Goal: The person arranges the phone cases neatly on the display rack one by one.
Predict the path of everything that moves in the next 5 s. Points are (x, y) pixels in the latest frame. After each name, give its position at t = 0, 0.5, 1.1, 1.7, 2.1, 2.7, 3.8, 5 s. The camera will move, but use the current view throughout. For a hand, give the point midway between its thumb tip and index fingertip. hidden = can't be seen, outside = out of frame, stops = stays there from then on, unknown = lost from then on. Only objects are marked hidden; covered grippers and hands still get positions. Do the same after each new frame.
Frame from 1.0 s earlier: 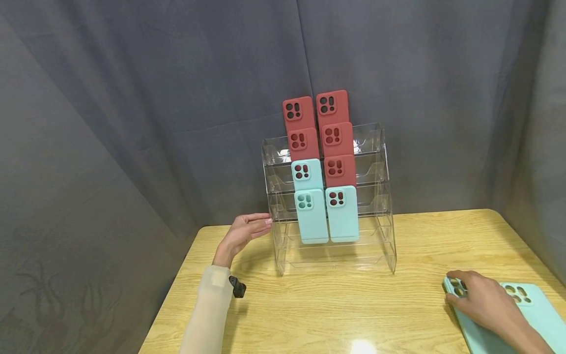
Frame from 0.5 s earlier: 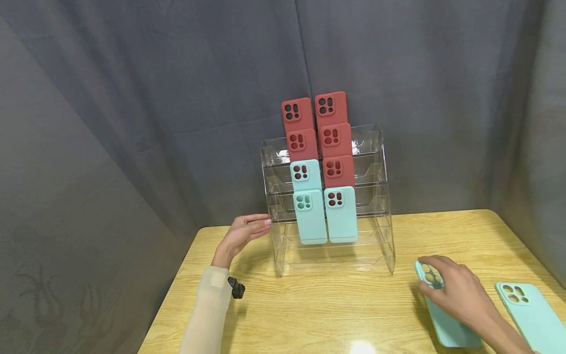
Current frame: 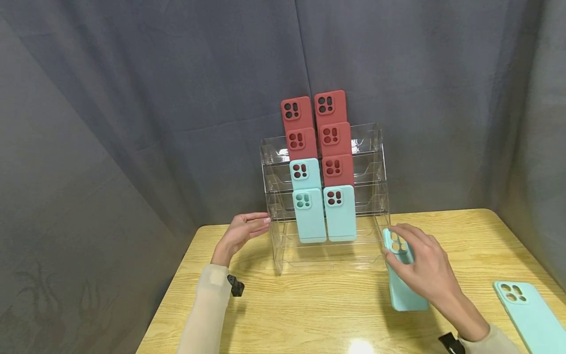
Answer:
mint green phone case: (404, 272) (361, 248) (322, 233) (311, 241) stops
right hand: (382, 236) (350, 216) (310, 212) (298, 220) (299, 225) (299, 224) (377, 231) (491, 279)

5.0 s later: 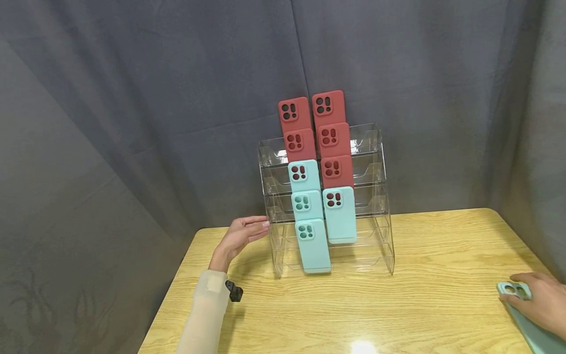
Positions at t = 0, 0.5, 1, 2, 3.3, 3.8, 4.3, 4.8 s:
mint green phone case: (537, 320) (534, 322) (531, 324) (436, 284) (351, 236) (346, 241) (345, 245) hidden

